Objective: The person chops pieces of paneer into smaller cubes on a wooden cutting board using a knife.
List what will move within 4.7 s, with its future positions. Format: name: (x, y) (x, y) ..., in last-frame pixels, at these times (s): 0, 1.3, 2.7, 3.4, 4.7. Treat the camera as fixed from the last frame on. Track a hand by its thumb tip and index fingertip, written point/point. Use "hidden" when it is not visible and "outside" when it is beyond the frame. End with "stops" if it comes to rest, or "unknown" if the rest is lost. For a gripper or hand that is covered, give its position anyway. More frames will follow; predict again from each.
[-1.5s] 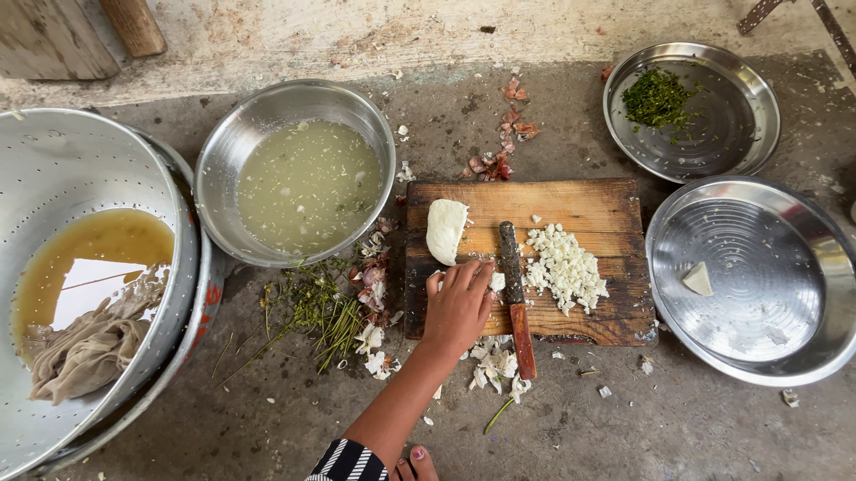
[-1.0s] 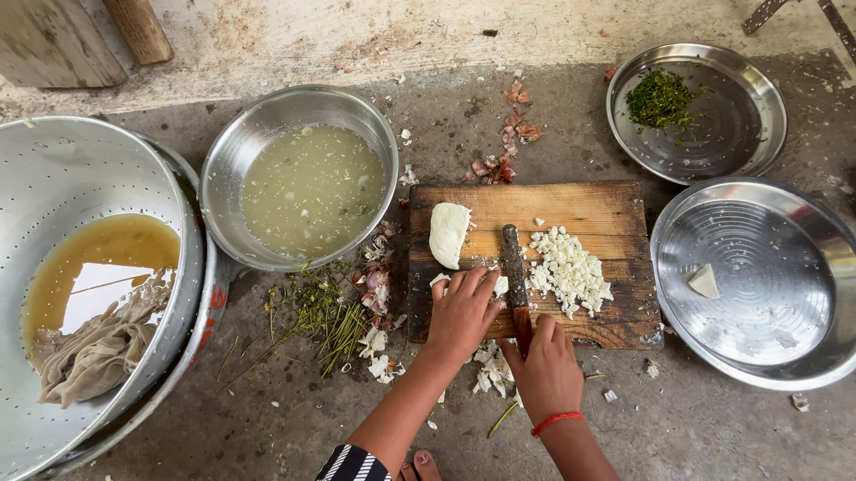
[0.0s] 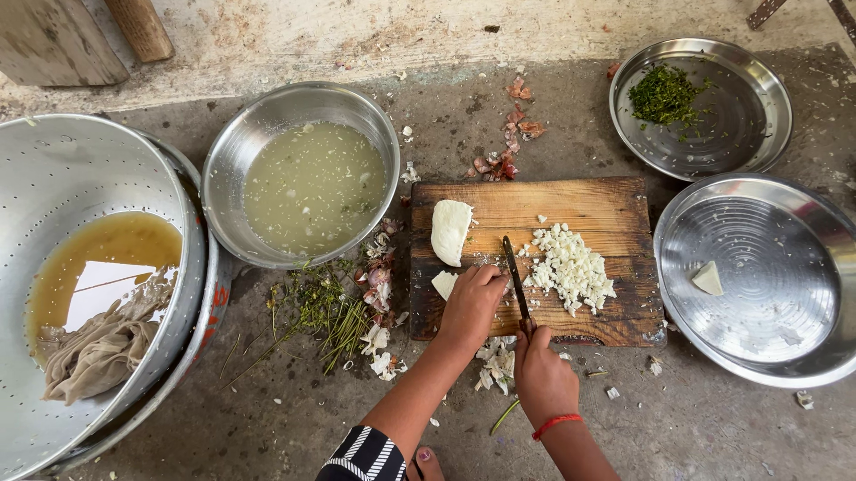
knife with wooden handle: (523, 307) (520, 321) (525, 318) (515, 322) (519, 322)
right hand: (518, 337)/(536, 348) (519, 358)/(536, 367) (522, 349)/(538, 360) (513, 360)/(530, 370) (519, 354)/(534, 362)

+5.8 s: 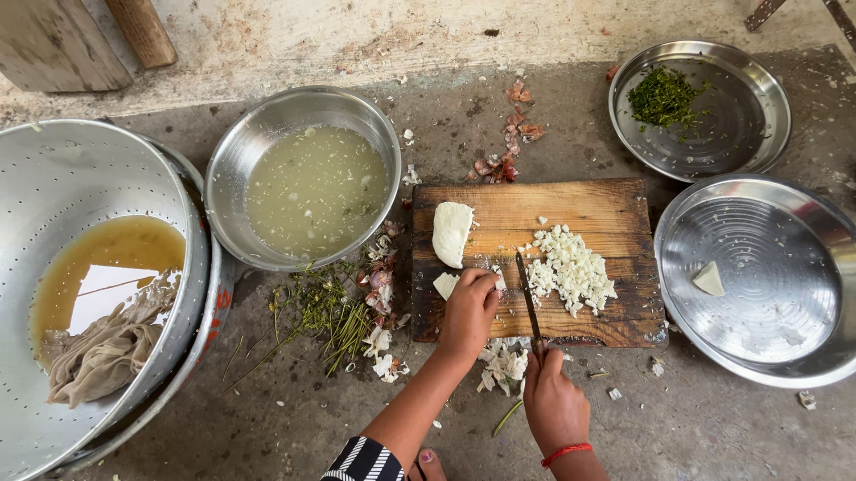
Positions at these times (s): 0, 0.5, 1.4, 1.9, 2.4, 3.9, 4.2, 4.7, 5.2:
knife with wooden handle: (534, 322) (514, 316) (520, 323) (513, 317) (513, 324) (526, 325) (544, 326) (530, 321) (522, 318)
left hand: (497, 292)/(497, 277) (494, 292)/(496, 284) (489, 290)/(492, 282) (489, 295)/(493, 286) (495, 291)/(492, 286) (504, 292)/(503, 285) (501, 285)/(507, 269) (442, 288)/(448, 273) (439, 304)/(440, 281)
right hand: (530, 357)/(546, 365) (514, 349)/(530, 357) (516, 358)/(532, 368) (510, 349)/(527, 359) (510, 361)/(525, 371) (523, 366)/(540, 375) (540, 362)/(555, 370) (534, 357)/(549, 365) (526, 355)/(539, 362)

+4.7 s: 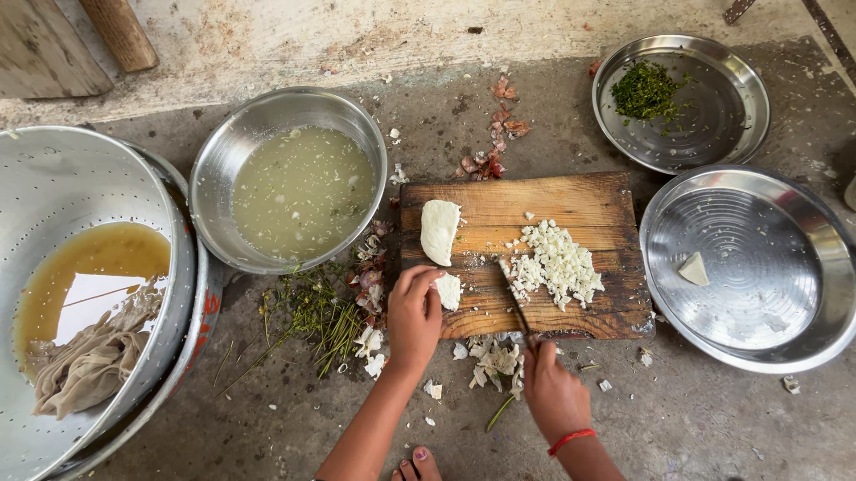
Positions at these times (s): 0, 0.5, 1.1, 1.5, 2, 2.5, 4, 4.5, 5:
knife with wooden handle: (522, 318) (514, 315) (542, 313) (530, 318) (520, 316) (515, 326) (508, 314) (503, 319) (504, 321)
wedge-shaped paneer slice: (447, 290) (448, 291) (451, 291) (481, 292) (494, 291) stops
left hand: (433, 287)/(439, 272) (431, 303)/(431, 281) (451, 307)/(436, 276) (490, 312)/(473, 278) (494, 316)/(493, 277) (495, 310)/(492, 287) (492, 313)/(491, 285) (487, 311)/(490, 291) (482, 306)/(486, 284)
right hand: (526, 354)/(541, 361) (517, 352)/(531, 358) (538, 347)/(551, 363) (527, 351)/(542, 363) (519, 350)/(535, 361) (512, 364)/(529, 374) (505, 351)/(525, 358) (497, 358)/(514, 365) (500, 355)/(521, 363)

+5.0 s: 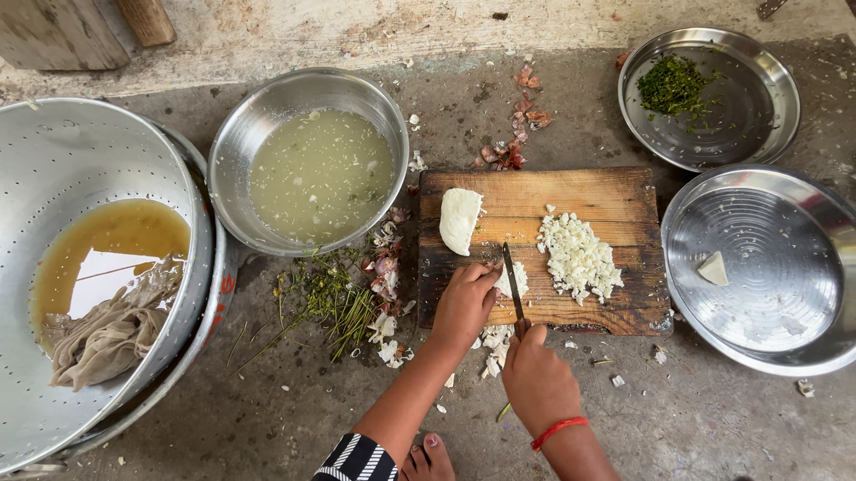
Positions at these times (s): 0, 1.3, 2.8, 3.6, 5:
knife with wooden handle: (518, 307) (507, 298) (498, 305) (541, 252) (536, 295)
left hand: (495, 292)/(500, 269) (490, 291)/(496, 278) (485, 286)/(489, 276) (489, 280)/(481, 257) (510, 284)/(504, 252)
right hand: (513, 341)/(533, 350) (498, 334)/(516, 341) (487, 341)/(505, 349) (535, 285)/(546, 295) (536, 330)/(553, 341)

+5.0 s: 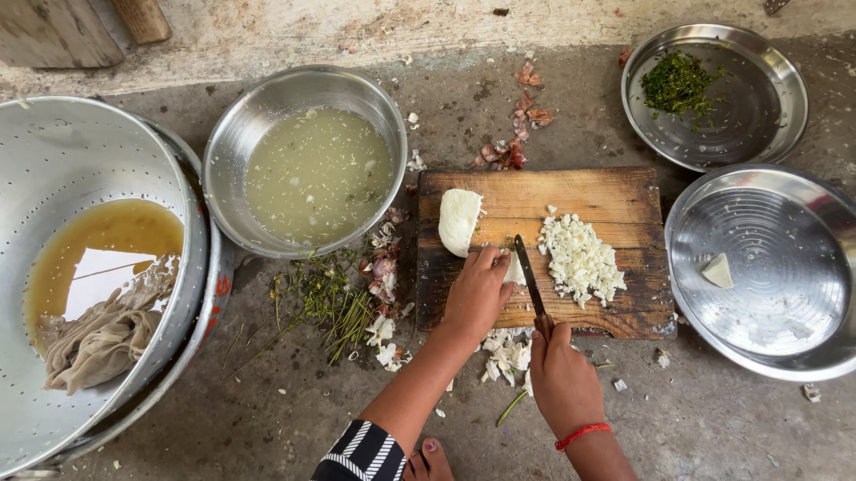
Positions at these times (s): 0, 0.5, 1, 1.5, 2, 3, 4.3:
knife with wooden handle: (538, 301) (524, 292) (526, 307) (517, 283) (534, 304) (522, 312) (522, 320)
left hand: (510, 289)/(505, 256) (509, 288)/(506, 259) (506, 288)/(506, 266) (502, 288)/(503, 267) (511, 290)/(497, 253) (502, 289)/(501, 269) (498, 292)/(499, 276)
right hand: (537, 336)/(554, 347) (518, 324)/(534, 333) (522, 344)/(541, 353) (511, 317)/(529, 325) (529, 339)/(545, 346) (519, 348)/(537, 358) (520, 356)/(536, 365)

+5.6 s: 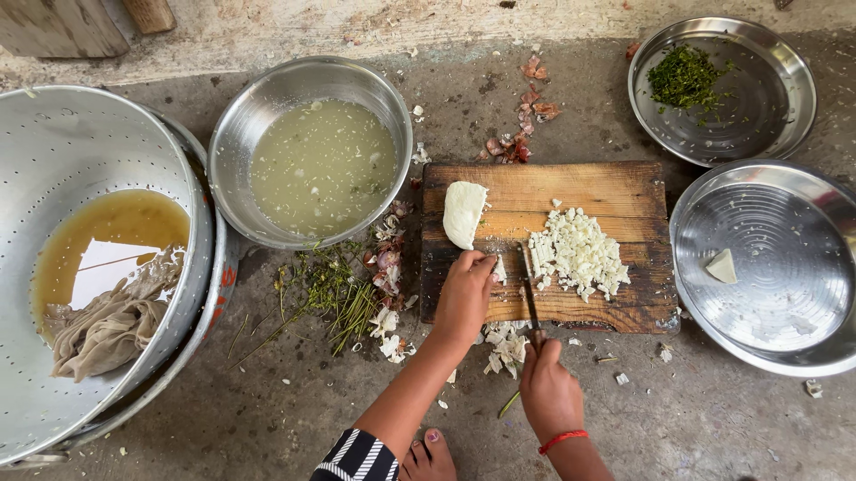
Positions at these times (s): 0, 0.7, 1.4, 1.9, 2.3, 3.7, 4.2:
knife with wooden handle: (532, 311) (520, 311) (528, 305) (526, 307) (523, 313) (526, 305) (572, 293)
left hand: (492, 276)/(493, 255) (486, 279)/(488, 260) (500, 266)/(497, 257) (503, 268)/(505, 254) (502, 268)/(500, 264) (457, 242)/(445, 211) (489, 258)/(472, 176)
right hand: (528, 350)/(542, 359) (519, 349)/(533, 359) (521, 343)/(535, 349) (522, 346)/(537, 356) (520, 351)/(537, 360) (529, 342)/(544, 350) (566, 335)/(580, 342)

